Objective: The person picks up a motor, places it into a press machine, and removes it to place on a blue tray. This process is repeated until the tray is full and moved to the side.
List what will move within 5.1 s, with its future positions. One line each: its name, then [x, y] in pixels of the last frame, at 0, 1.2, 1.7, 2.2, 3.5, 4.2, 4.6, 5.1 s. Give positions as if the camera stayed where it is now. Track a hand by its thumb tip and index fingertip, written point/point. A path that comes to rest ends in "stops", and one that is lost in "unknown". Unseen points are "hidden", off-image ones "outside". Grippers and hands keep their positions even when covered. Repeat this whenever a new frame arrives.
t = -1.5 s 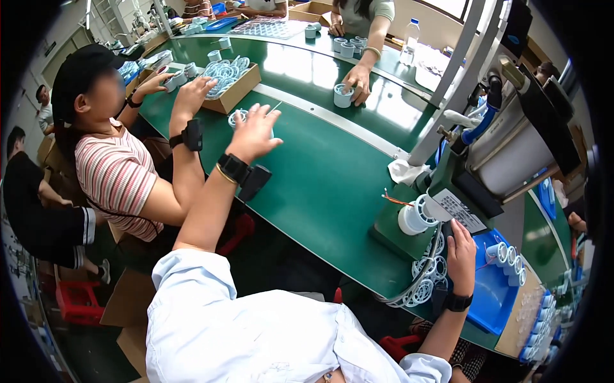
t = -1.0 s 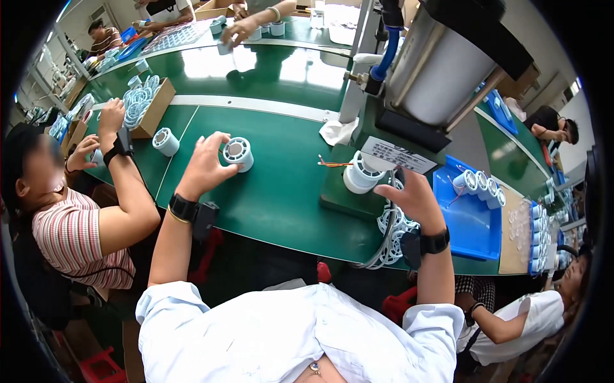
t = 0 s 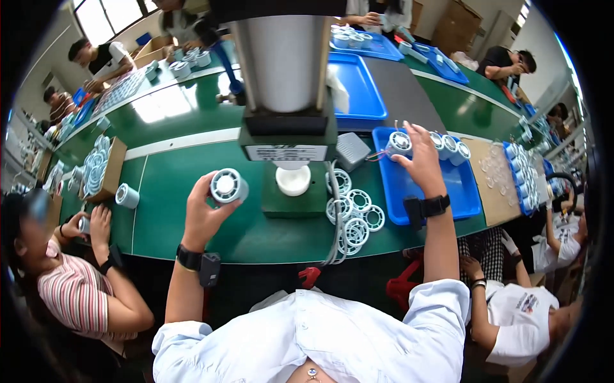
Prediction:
light blue cylindrical motor: [228, 187] [303, 170] [341, 150] [462, 180] stops
light blue cylindrical motor: [127, 196] [129, 199] [205, 199] [234, 180] [301, 172] [452, 173] [450, 167] [450, 167]
light blue cylindrical motor: hidden hidden hidden [118, 204] [184, 196] [233, 184] [296, 168] [300, 170]
left hand: [239, 201]/[225, 173] [136, 201]/[125, 185] [211, 212]/[200, 186] [248, 194]/[233, 165] [190, 205]/[178, 175] [246, 200]/[233, 168] [303, 189]/[288, 158] [258, 162]/[249, 148]
right hand: [398, 152]/[407, 124] [346, 168]/[340, 151] [331, 163]/[343, 132] [461, 169]/[479, 159] [296, 180]/[302, 154] [445, 170]/[462, 152] [363, 180]/[367, 153] [360, 169]/[354, 150]

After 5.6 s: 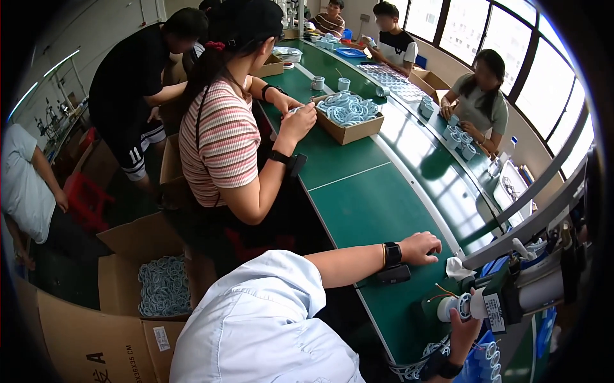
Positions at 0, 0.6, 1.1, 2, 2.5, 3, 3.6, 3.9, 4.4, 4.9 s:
light blue cylindrical motor: [457, 307] outside outside [480, 382] stops
light blue cylindrical motor: hidden hidden hidden hidden [375, 177] [374, 179] [430, 253] [454, 306] stops
left hand: [434, 262]/[436, 253] [432, 264]/[434, 257] [435, 269]/[438, 263] [421, 250]/[426, 246] [424, 258]/[428, 253] [366, 187]/[375, 170] [422, 268]/[434, 243] [446, 310]/[469, 291] [445, 287]/[452, 277] [422, 274]/[432, 268]
right hand: [453, 315]/[469, 296] outside [476, 367]/[493, 363] outside outside [449, 376]/[457, 369] [451, 373]/[459, 366] [449, 375]/[458, 368] [457, 336]/[466, 326] [441, 311]/[454, 306]

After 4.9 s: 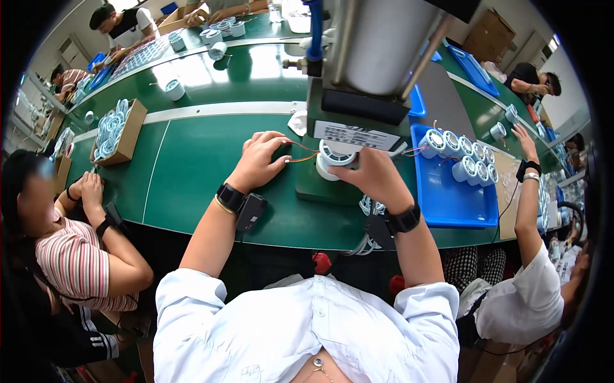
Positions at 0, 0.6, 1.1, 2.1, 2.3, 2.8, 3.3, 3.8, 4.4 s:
light blue cylindrical motor: [337, 158] [450, 165] stops
light blue cylindrical motor: hidden hidden hidden [235, 146] [316, 145] [336, 158] [336, 158] [406, 149] [434, 158]
left hand: [286, 159]/[288, 145] [282, 161]/[285, 142] [290, 164]/[293, 145] [245, 160]/[238, 135] [321, 161]/[312, 128] [335, 173]/[329, 139] [284, 153]/[278, 135] [273, 156]/[273, 136] [271, 158]/[272, 137]
right hand: [331, 172]/[341, 151] [447, 175]/[459, 153] [419, 183]/[417, 181] [415, 181]/[412, 178] [415, 182]/[412, 179] [388, 165]/[387, 149] [363, 162]/[368, 150] [390, 161]/[410, 132] [416, 174]/[430, 153]

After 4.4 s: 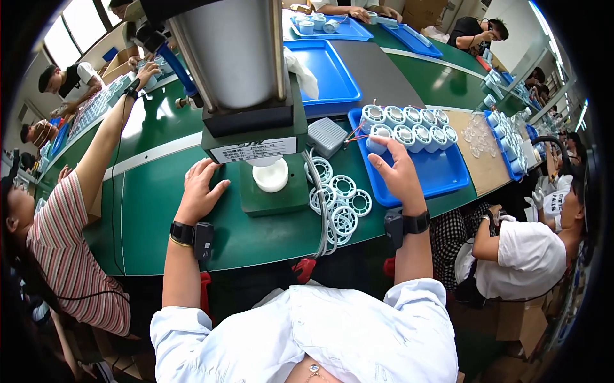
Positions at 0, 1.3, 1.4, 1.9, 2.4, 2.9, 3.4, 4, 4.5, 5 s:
left hand: [223, 183]/[219, 162] [226, 183]/[223, 162] [228, 183]/[225, 162] [228, 185]/[226, 163] [269, 214]/[243, 168] [256, 205]/[239, 163] [240, 184]/[232, 161] [237, 174]/[232, 153] [238, 180]/[235, 157] [243, 180]/[240, 157]
right hand: [367, 159]/[376, 134] [359, 163]/[353, 149] [367, 158]/[361, 153] [366, 159]/[360, 157] [304, 207]/[297, 181] [323, 170]/[316, 145] [333, 152]/[309, 125] [372, 161]/[368, 153] [374, 163]/[367, 163] [375, 161]/[370, 162]

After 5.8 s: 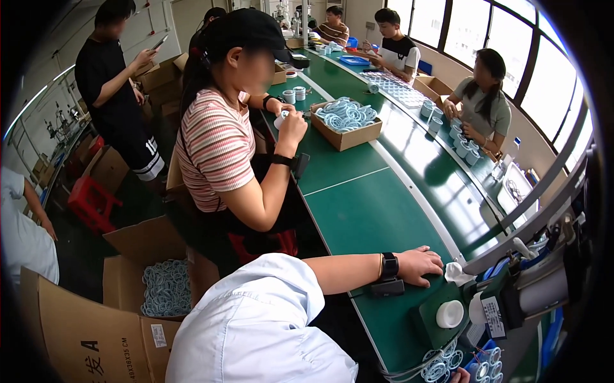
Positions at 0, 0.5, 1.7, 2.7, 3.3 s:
left hand: [423, 289]/[439, 276] [433, 286]/[447, 271] [430, 293]/[441, 282] [418, 280]/[427, 268] [419, 279]/[426, 267]
right hand: [461, 365]/[461, 362] [458, 374]/[458, 371] [456, 377]/[454, 374] [452, 372]/[451, 368] [452, 371]/[452, 368]

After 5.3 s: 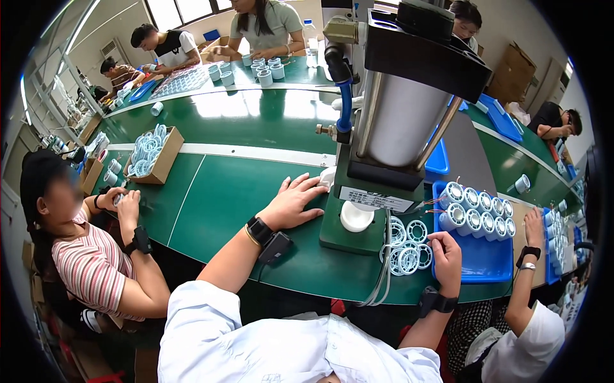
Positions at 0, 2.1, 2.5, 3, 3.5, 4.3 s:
light blue cylindrical motor: hidden hidden [142, 203] [142, 203] [226, 209] [339, 215]

